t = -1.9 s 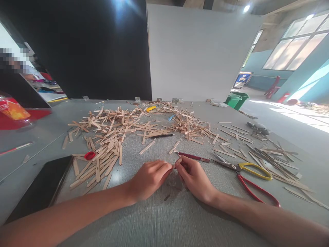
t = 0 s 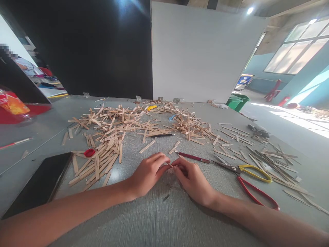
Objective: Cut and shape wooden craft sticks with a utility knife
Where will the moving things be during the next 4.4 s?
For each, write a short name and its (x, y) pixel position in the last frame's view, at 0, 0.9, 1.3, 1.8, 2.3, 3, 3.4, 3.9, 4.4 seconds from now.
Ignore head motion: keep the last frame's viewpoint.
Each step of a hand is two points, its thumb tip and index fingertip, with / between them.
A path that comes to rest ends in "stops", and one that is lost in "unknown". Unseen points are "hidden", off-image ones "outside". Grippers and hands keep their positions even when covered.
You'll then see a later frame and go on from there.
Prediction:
left hand: (169, 164)/(172, 165) (172, 166)/(175, 169) (169, 166)/(173, 168) (168, 165)/(173, 167) (167, 163)/(172, 161) (167, 167)/(167, 173) (167, 168)/(164, 177) (166, 168)/(164, 177) (166, 164)/(169, 168)
right hand: (173, 167)/(171, 172) (173, 171)/(170, 171) (175, 172)/(171, 165) (172, 166)/(175, 174) (173, 174)/(172, 174) (174, 177)/(173, 177) (173, 179)/(172, 178) (173, 179)/(172, 179) (172, 174)/(172, 175)

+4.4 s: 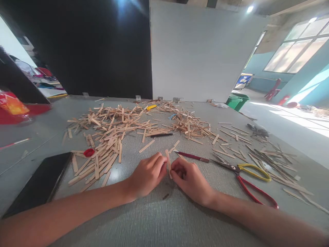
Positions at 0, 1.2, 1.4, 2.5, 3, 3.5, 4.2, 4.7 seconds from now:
left hand: (165, 163)/(168, 167) (167, 161)/(169, 153) (167, 162)/(172, 157) (165, 165)/(172, 167) (166, 164)/(173, 164) (165, 163)/(173, 163) (163, 164)/(170, 167) (165, 165)/(171, 168)

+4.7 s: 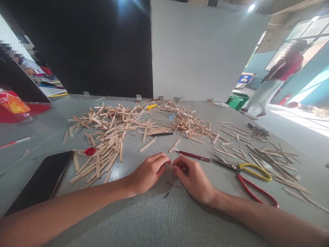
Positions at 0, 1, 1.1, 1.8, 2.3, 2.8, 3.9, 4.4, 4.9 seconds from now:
wooden craft stick: (170, 164) (167, 153) (166, 154) (170, 176) (173, 178) (172, 177) (172, 180) stops
dark red utility knife: (194, 156) (194, 156) (194, 156) (188, 151) (188, 152) (188, 153) (192, 163) (193, 163) (194, 165)
left hand: (165, 163)/(172, 166) (165, 159)/(168, 160) (165, 160)/(167, 159) (169, 183)/(170, 171) (168, 194)/(172, 178) (168, 187)/(172, 176) (173, 194)/(176, 171) (176, 195)/(179, 167) (174, 195)/(180, 163)
right hand: (175, 168)/(173, 171) (178, 168)/(171, 167) (182, 168)/(173, 164) (194, 158)/(189, 157) (186, 151)/(194, 160) (189, 154)/(192, 161) (179, 167)/(183, 179) (173, 172)/(179, 175) (174, 168)/(183, 176)

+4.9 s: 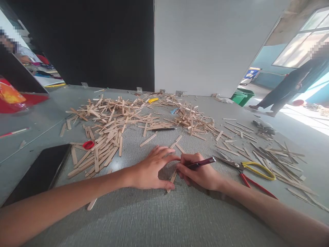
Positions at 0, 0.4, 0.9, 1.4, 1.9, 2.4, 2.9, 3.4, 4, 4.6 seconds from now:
wooden craft stick: (173, 178) (173, 180) (173, 180) (172, 186) stops
dark red utility knife: (198, 164) (198, 170) (203, 159) (223, 235) (214, 232) (204, 227) (200, 230) (201, 232) (202, 237) (200, 234)
left hand: (175, 192)/(181, 160) (177, 191)/(182, 169) (177, 194)/(181, 166) (184, 184)/(191, 160) (181, 175)/(191, 174) (178, 165)/(177, 173) (185, 179)/(185, 189) (183, 169)/(183, 181) (183, 173)/(176, 179) (182, 178)/(177, 189)
right hand: (175, 166)/(184, 173) (175, 169)/(186, 178) (181, 155)/(185, 168) (185, 217)/(194, 215) (181, 200)/(191, 207) (179, 193)/(181, 195) (178, 197)/(180, 199) (177, 199)/(178, 199) (176, 205)/(180, 206) (176, 200)/(178, 202)

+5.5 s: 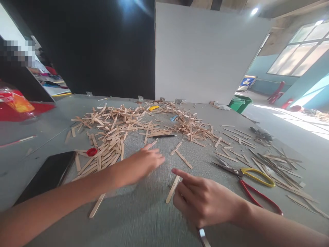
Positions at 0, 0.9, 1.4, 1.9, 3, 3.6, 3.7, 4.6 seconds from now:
dark red utility knife: (202, 233) (201, 241) (221, 210) (234, 174) (197, 170) (199, 172) (199, 172) (201, 181)
left hand: (155, 164)/(171, 165) (185, 179)/(172, 193) (182, 165)/(178, 179) (184, 174)/(193, 175) (179, 201)/(183, 174) (180, 201)/(182, 176) (179, 199)/(182, 177) (178, 199)/(183, 185)
right hand: (179, 196)/(180, 200) (178, 210)/(177, 207) (202, 201)/(182, 194) (199, 168)/(199, 152) (174, 177)/(183, 180) (175, 173)/(185, 182) (175, 173)/(185, 182) (178, 176)/(188, 187)

